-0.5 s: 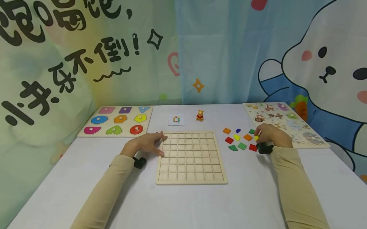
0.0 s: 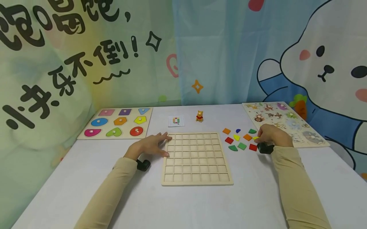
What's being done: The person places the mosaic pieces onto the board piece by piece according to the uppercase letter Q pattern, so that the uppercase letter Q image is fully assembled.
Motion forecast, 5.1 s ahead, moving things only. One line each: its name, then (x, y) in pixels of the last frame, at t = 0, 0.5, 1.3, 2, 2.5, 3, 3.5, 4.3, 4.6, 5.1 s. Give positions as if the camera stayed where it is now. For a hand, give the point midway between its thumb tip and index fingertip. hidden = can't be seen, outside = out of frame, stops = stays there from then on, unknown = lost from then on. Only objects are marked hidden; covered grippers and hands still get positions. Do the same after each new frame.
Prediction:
yellow mosaic piece: (256, 139) (258, 137) (234, 130) (208, 137) (203, 139) stops
right hand: (260, 139) (260, 139) (236, 131) (210, 137) (207, 140) (206, 141) (207, 141) (208, 140) (209, 138) (216, 133)

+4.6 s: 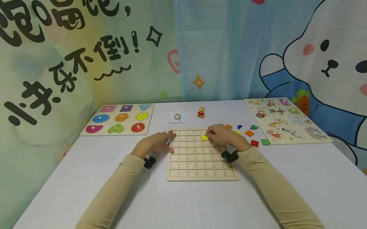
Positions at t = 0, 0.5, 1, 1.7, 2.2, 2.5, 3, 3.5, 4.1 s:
orange square mosaic piece: (249, 133) (249, 133) (249, 133) (249, 133) (249, 131) (248, 129) (238, 125) (228, 123) (207, 131)
right hand: (210, 135) (217, 129) (236, 124) (253, 134) (254, 132) (253, 129) (243, 125) (232, 125) (213, 132)

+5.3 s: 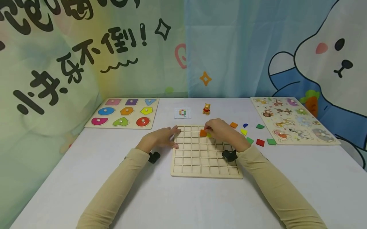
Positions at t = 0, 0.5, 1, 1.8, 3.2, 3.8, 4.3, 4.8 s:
yellow mosaic piece: (244, 132) (244, 132) (244, 132) (244, 132) (243, 131) (244, 130) (245, 123) (233, 122)
right hand: (209, 131) (208, 132) (208, 133) (209, 136) (245, 132) (247, 133) (246, 126) (235, 121)

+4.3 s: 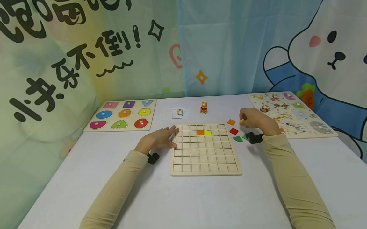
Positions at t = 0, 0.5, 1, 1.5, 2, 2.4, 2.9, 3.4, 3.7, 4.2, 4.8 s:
yellow mosaic piece: (242, 120) (230, 120) (211, 125) (195, 132) (193, 133) (192, 134) (192, 136) (192, 132) stops
right hand: (243, 123) (232, 118) (215, 124) (199, 131) (196, 130) (195, 132) stops

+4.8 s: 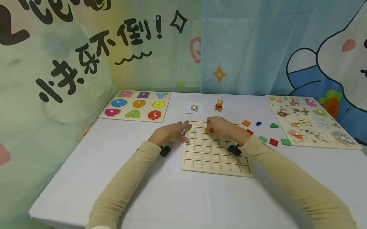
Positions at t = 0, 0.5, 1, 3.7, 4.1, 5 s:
green square mosaic piece: (286, 142) (286, 142) (286, 142) hidden hidden (249, 129)

